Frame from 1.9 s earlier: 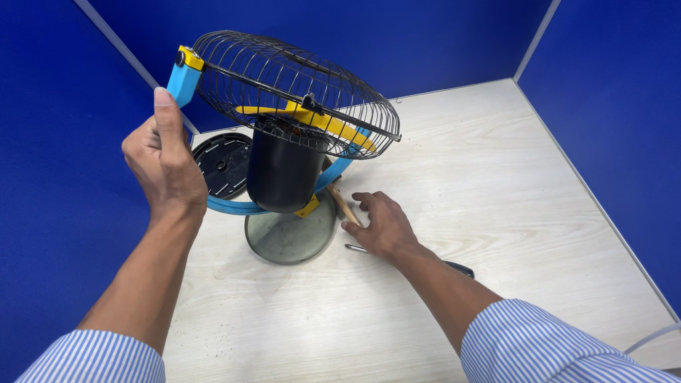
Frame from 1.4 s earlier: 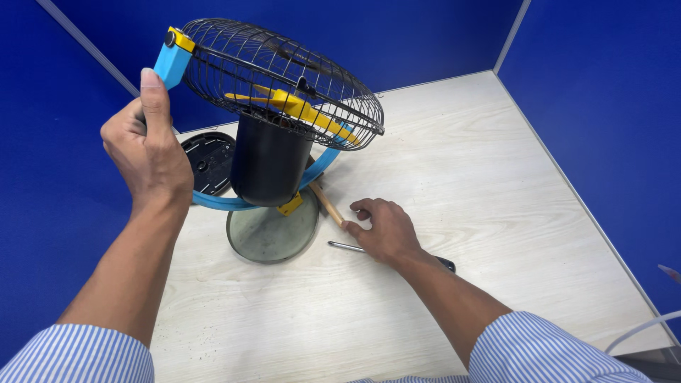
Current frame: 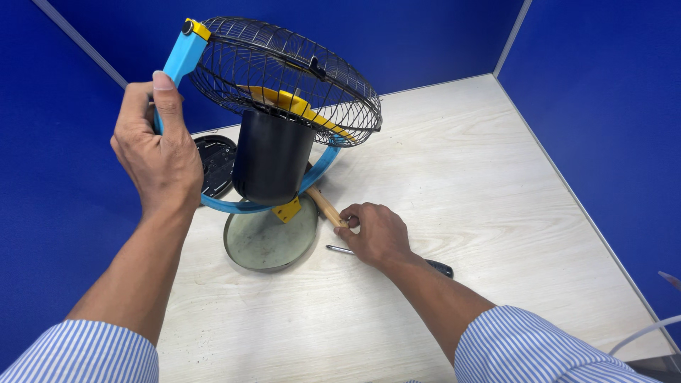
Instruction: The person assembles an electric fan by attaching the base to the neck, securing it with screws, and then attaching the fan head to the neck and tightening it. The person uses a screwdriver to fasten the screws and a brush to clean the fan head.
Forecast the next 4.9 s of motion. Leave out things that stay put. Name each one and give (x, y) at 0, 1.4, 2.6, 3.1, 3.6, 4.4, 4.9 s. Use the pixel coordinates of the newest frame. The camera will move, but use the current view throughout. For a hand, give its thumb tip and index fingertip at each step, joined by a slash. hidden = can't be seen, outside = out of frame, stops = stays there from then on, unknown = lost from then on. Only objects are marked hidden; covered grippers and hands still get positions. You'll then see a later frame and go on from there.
fan head with black cage and blue bracket: (277, 122) (289, 140) (291, 132) (282, 125) (245, 128) (250, 126) (259, 123)
wooden-handled brush: (318, 199) (342, 193) (308, 213) (318, 203) (321, 189) (331, 190) (335, 187)
left hand: (163, 74)/(179, 109) (190, 78)/(197, 105) (201, 67)/(203, 106) (154, 60)/(167, 125) (84, 92)/(122, 147) (95, 90)/(132, 151) (117, 89)/(147, 152)
right hand: (337, 235)/(346, 222) (357, 212)/(363, 211) (376, 209)/(370, 201) (332, 227)/(341, 203) (357, 224)/(356, 215) (363, 229)/(370, 213) (362, 228)/(371, 212)

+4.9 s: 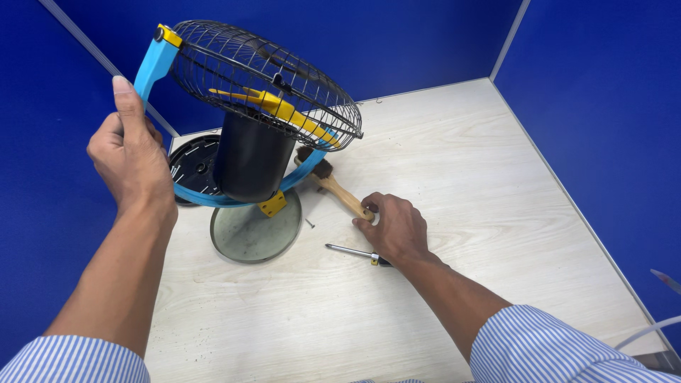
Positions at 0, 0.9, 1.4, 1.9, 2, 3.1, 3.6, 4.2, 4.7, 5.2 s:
fan head with black cage and blue bracket: (259, 119) (251, 121) (256, 120) (260, 118) (260, 118) (272, 119) (276, 118) stops
wooden-handled brush: (332, 185) (336, 187) (337, 185) (338, 186) (338, 186) (346, 179) (349, 178) (353, 176) stops
left hand: (118, 81)/(146, 145) (111, 84)/(139, 148) (120, 81)/(153, 143) (131, 79)/(161, 136) (132, 79)/(161, 132) (144, 79)/(166, 127) (156, 75)/(176, 125) (169, 70)/(192, 116) (169, 72)/(188, 122) (168, 72)/(191, 99)
right hand: (358, 226)/(367, 211) (371, 223)/(372, 211) (366, 224)/(371, 209) (364, 222)/(372, 209) (363, 222)/(371, 209) (373, 208)/(379, 199) (372, 210)/(378, 203) (375, 208)/(381, 199) (379, 205)/(385, 197) (380, 206)/(387, 198)

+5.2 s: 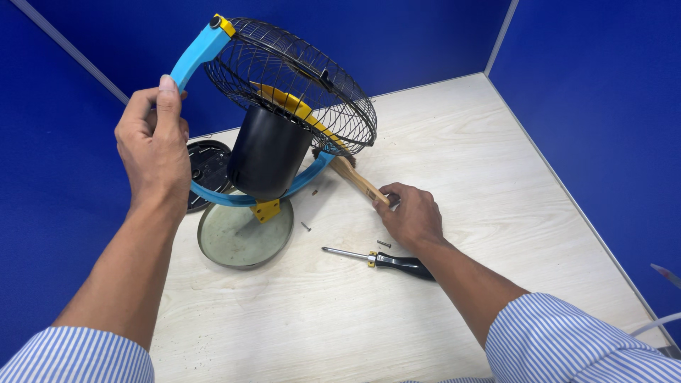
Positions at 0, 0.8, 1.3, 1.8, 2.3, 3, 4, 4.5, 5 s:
fan head with black cage and blue bracket: (277, 119) (279, 119) (283, 125) (282, 125) (276, 125) (239, 152) stops
wooden-handled brush: (353, 177) (355, 176) (356, 176) (357, 176) (354, 177) (333, 204) stops
black-handled screwdriver: (381, 260) (381, 260) (381, 260) (381, 260) (381, 260) (381, 260) (364, 260) (372, 242) (382, 251)
left hand: (165, 77)/(188, 103) (178, 88)/(190, 112) (177, 87)/(188, 112) (179, 92)/(195, 111) (165, 109)/(178, 114) (228, 293)/(231, 294) (322, 368)/(303, 313) (295, 354)/(283, 303) (290, 345)/(272, 297)
right hand: (378, 206)/(384, 198) (379, 204)/(385, 196) (385, 200)/(390, 194) (384, 199)/(391, 191) (384, 199)/(395, 187) (377, 237)/(391, 224) (399, 298)/(366, 277) (401, 271)/(370, 251) (383, 328)/(366, 296)

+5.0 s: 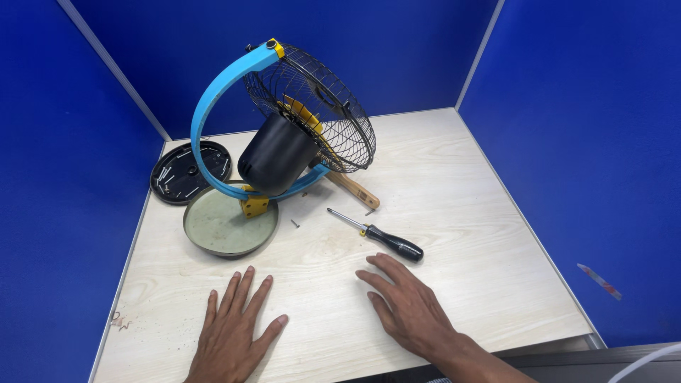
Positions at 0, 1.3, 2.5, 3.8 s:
right hand: (372, 302)/(358, 275) (373, 309)/(364, 289) stops

